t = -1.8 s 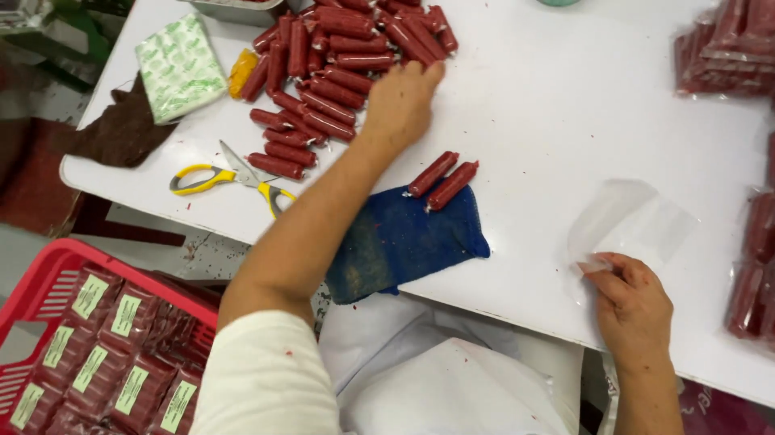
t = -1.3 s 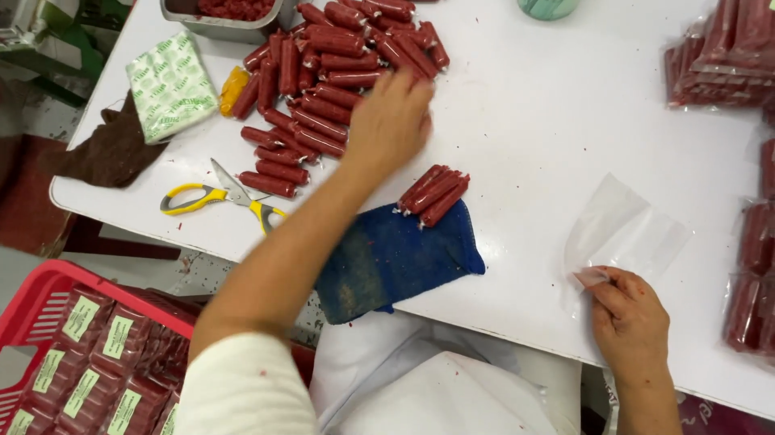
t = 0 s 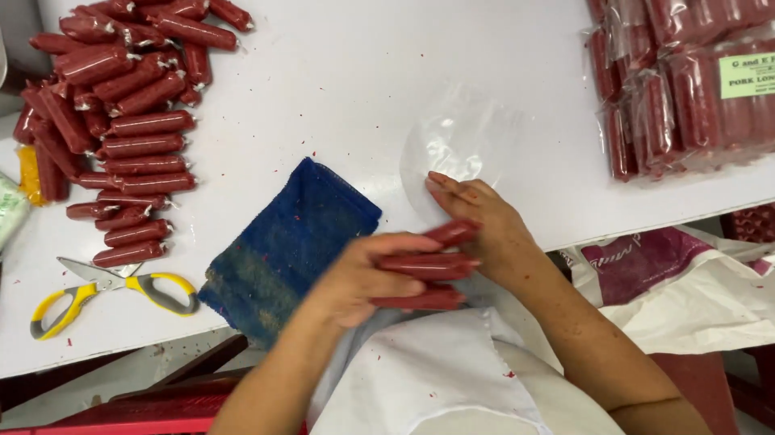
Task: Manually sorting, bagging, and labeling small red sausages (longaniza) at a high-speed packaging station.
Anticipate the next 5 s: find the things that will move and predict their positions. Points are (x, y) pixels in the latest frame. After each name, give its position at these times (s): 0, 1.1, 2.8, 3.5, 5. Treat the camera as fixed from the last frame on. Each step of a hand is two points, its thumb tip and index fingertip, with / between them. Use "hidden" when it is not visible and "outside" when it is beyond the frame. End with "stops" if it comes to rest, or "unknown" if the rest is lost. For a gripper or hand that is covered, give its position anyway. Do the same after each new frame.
clear plastic bag: (463, 151) (475, 158) (396, 179) (438, 164) (442, 148)
bunch of red sausages: (426, 266) (485, 152) (407, 169) (453, 151) (446, 124)
small red sausage: (157, 184) (157, 184) (137, 147) (393, 201) (445, 128)
left hand: (424, 283)/(429, 236) (458, 215)/(456, 162) (184, 171)/(179, 172) (365, 222)/(360, 200) (402, 186)/(400, 159)
right hand: (458, 228)/(432, 185) (432, 258)/(395, 235) (517, 223)/(653, 139) (496, 141)/(465, 103) (469, 195)/(461, 165)

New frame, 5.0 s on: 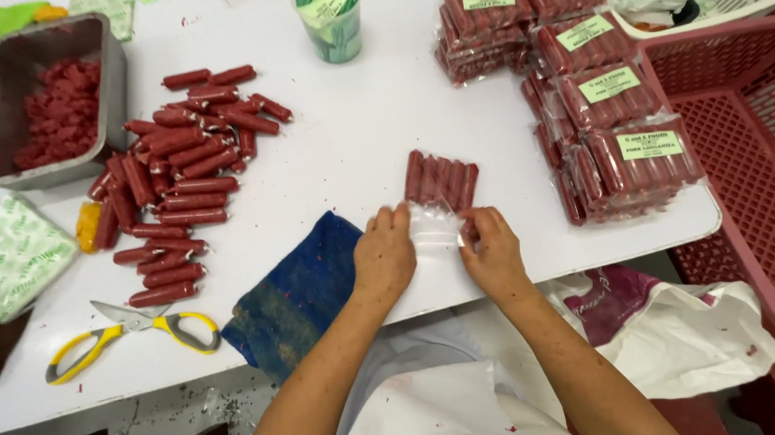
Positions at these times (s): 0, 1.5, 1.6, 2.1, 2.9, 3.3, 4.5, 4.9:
clear plastic bag: (438, 199) (454, 195) (457, 195) (454, 190) (431, 191) (433, 188) (434, 187) (454, 187)
bunch of red sausages: (441, 181) (455, 195) (458, 195) (458, 192) (451, 192) (451, 190) (453, 187) (470, 182)
light green paper label: hidden hidden hidden hidden hidden hidden (350, 178) (442, 198)
left hand: (406, 233)/(405, 211) (447, 176)/(395, 157) (445, 161)/(401, 149) (445, 190)/(403, 170) (389, 196)/(335, 151) (398, 169)/(360, 119) (343, 172)/(337, 153) (439, 193)/(428, 196)
right hand: (461, 241)/(453, 217) (436, 238)/(448, 168) (436, 241)/(449, 169) (434, 239)/(452, 165) (428, 239)/(456, 167) (432, 238)/(455, 167) (443, 236)/(451, 161) (449, 223)/(456, 159)

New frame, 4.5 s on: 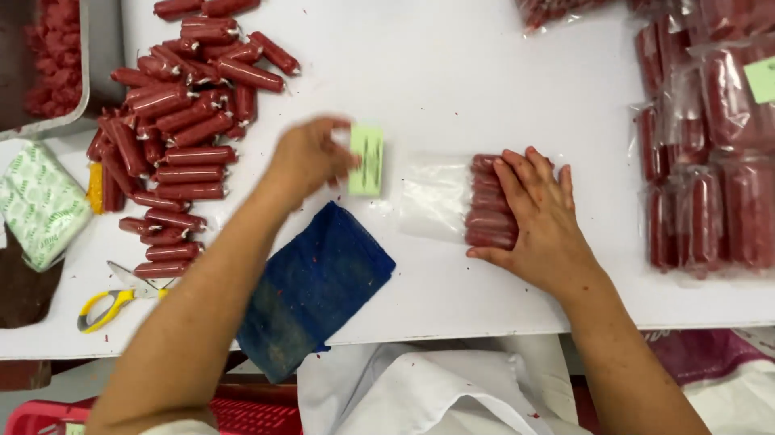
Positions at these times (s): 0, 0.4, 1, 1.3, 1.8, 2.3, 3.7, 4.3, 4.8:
clear plastic bag: (466, 199) (492, 200) (485, 202) (487, 210) (495, 237) (502, 261) (539, 79) stops
bunch of red sausages: (492, 203) (515, 202) (516, 211) (509, 220) (493, 266) (505, 265) (537, 82) stops
light green paper label: (366, 161) (490, 206) (524, 205) (536, 238) hidden hidden hidden hidden hidden
left hand: (356, 155)/(353, 125) (477, 196)/(462, 196) (420, 209)/(424, 210) (423, 242)/(420, 239) (444, 237)/(421, 199) (479, 268)/(500, 243) (442, 200)/(497, 157) (79, 237)/(54, 223) (79, 240)/(82, 233)
right hand: (470, 254)/(499, 159) (479, 245)/(506, 158) (485, 141)/(477, 121) (487, 154)/(488, 150) (554, 238)/(588, 200) (511, 284)/(563, 195) (419, 372)/(409, 309) (493, 338)/(473, 321) (502, 358)/(467, 335)

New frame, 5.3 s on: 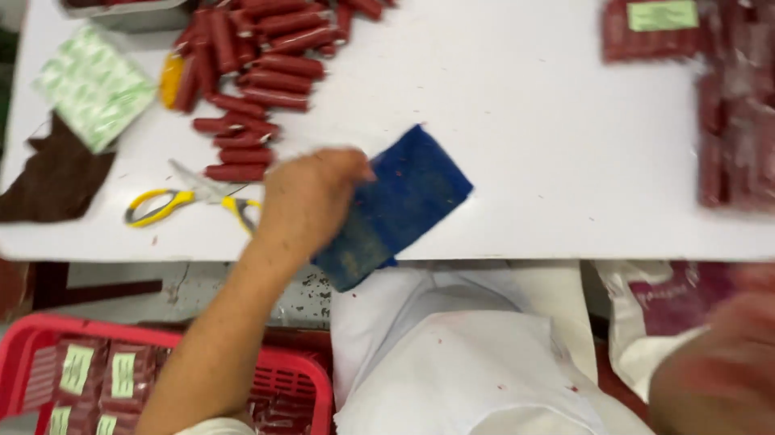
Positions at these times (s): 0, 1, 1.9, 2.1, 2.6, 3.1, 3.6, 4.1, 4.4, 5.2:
clear plastic bag: hidden (547, 163) (580, 142) (585, 144) (586, 142) (580, 146) (585, 145) (583, 142) (580, 144) (570, 146)
bunch of red sausages: hidden hidden hidden hidden (405, 166) (421, 175) (417, 183) (417, 183) (433, 148) (409, 151)
left hand: (357, 184)/(364, 185) (320, 117)/(276, 97) (320, 131)/(308, 122) (357, 119)/(329, 90) (420, 167)/(411, 136) (418, 183)/(410, 166) (313, 162)/(299, 127) (390, 157)/(381, 124) (439, 132)/(449, 104) (423, 176)/(428, 149)

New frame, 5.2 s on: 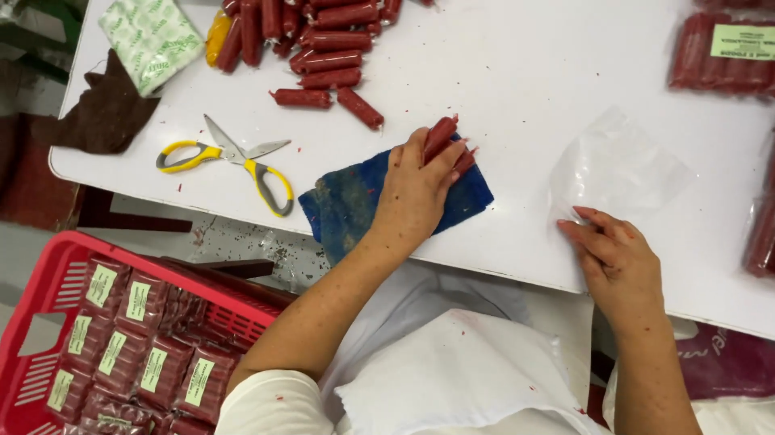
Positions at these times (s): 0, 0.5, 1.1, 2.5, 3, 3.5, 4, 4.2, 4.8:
clear plastic bag: (615, 169) (616, 167) (614, 163) (603, 169) (635, 207) (672, 209) (644, 205) (618, 189) (595, 184)
bunch of red sausages: (443, 143) (409, 146) (409, 146) (411, 199) (532, 263) (549, 240) (560, 219) (578, 203) (576, 195)
left hand: (450, 171)/(460, 143) (411, 155)/(410, 117) (413, 168)/(400, 112) (402, 227)/(426, 158) (530, 293)/(543, 236) (552, 271)/(573, 209) (539, 260)/(578, 198) (572, 233)/(583, 169) (567, 195)/(583, 166)
right hand: (588, 249)/(562, 227) (581, 245)/(565, 220) (572, 242)/(566, 218) (569, 251)/(556, 216) (579, 283)/(565, 222) (561, 268)/(564, 215) (557, 267)/(567, 200) (554, 256)/(551, 200) (632, 199)/(646, 178)

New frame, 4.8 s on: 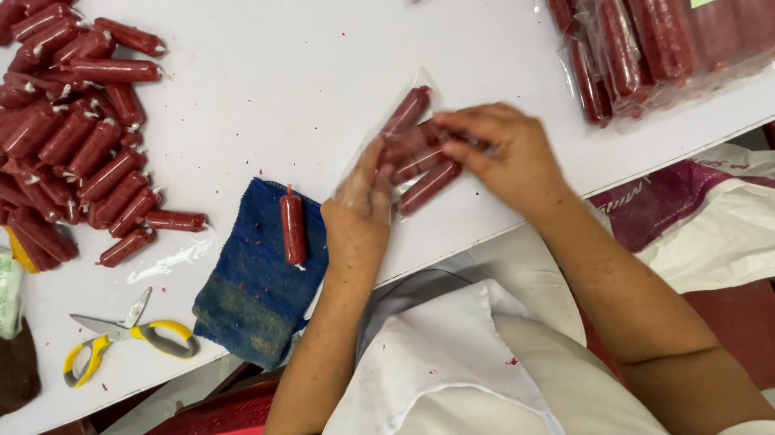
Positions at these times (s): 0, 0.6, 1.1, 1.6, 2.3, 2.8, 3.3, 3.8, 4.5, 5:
clear plastic bag: (406, 151) (397, 161) (384, 168) (388, 162) (418, 139) (425, 135) (434, 146) (429, 164) (436, 131) (446, 101)
bunch of red sausages: (419, 151) (408, 157) (395, 158) (396, 151) (424, 123) (434, 119) (438, 139) (434, 154) (435, 121) (442, 93)
small red sausage: hidden hidden hidden (158, 173) (409, 165) (412, 159) (417, 177) (413, 194) hidden hidden
left hand: (393, 175)/(384, 142) (402, 226)/(397, 191) (214, 193)/(255, 171) (175, 165)/(178, 171) (398, 190)/(393, 173) (392, 200)/(398, 174) (400, 192)/(400, 186) (404, 209)/(398, 191) (423, 168)/(419, 167) (397, 174)/(387, 183)
right hand: (446, 142)/(442, 114) (433, 145)/(431, 122) (450, 149)/(405, 130) (452, 150)/(409, 113) (474, 122)/(428, 57) (480, 125)/(441, 57) (479, 144)/(444, 85) (468, 162)/(448, 107) (431, 94)/(400, 40) (425, 170)/(392, 132)

